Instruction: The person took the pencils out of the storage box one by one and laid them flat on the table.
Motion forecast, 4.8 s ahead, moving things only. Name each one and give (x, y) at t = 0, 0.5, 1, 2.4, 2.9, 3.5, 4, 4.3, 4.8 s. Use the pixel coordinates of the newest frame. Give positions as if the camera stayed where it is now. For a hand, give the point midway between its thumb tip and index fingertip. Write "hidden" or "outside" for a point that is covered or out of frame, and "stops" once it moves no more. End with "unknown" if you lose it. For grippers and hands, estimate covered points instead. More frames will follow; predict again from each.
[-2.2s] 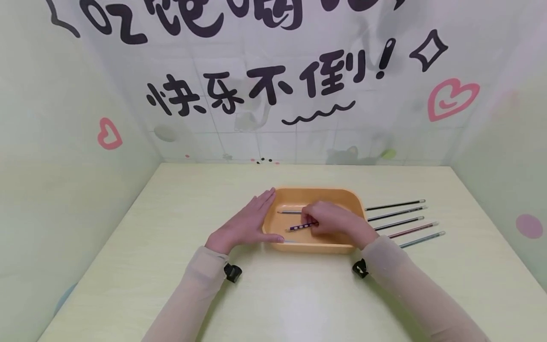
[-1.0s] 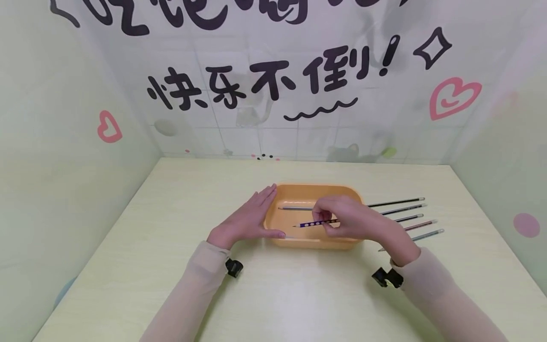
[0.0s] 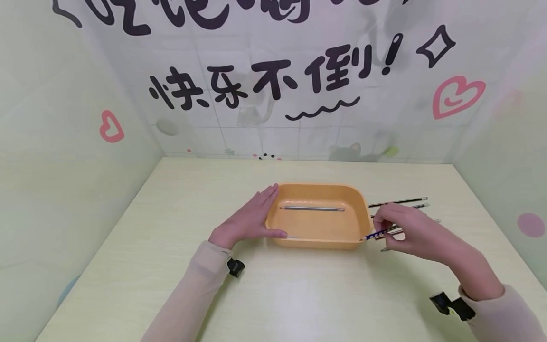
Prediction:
dark blue pencil with white spots: (390, 230) (410, 236) (419, 241) (418, 249) stops
right hand: (375, 234) (394, 240) (406, 243) (405, 251) (406, 248) (398, 241) (385, 235) (378, 232) (360, 228)

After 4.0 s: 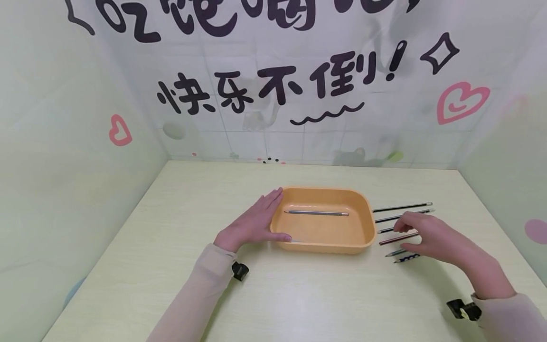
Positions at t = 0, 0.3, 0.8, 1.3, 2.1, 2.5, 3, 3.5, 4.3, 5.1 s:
gray-blue pencil: (316, 213) (316, 213) (316, 213) (316, 213) (316, 213) (316, 213) (316, 213) (316, 213) (321, 223) (320, 224)
right hand: (390, 240) (382, 237) (365, 231) (346, 225) (323, 215) (317, 213) (312, 213) (311, 215) (315, 222) (315, 226)

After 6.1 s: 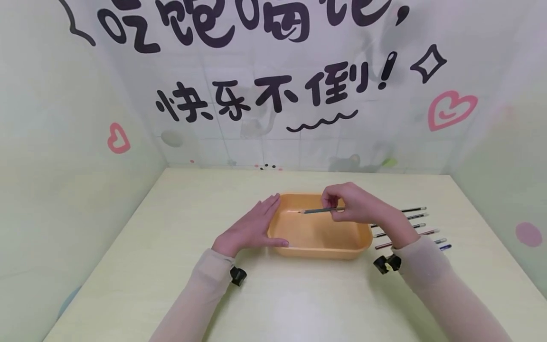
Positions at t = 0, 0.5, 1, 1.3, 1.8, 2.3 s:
gray-blue pencil: (332, 209) (357, 194) (375, 191) (384, 188) (390, 191) hidden
right hand: (323, 211) (347, 196) (363, 192) (372, 190) (382, 193) unknown

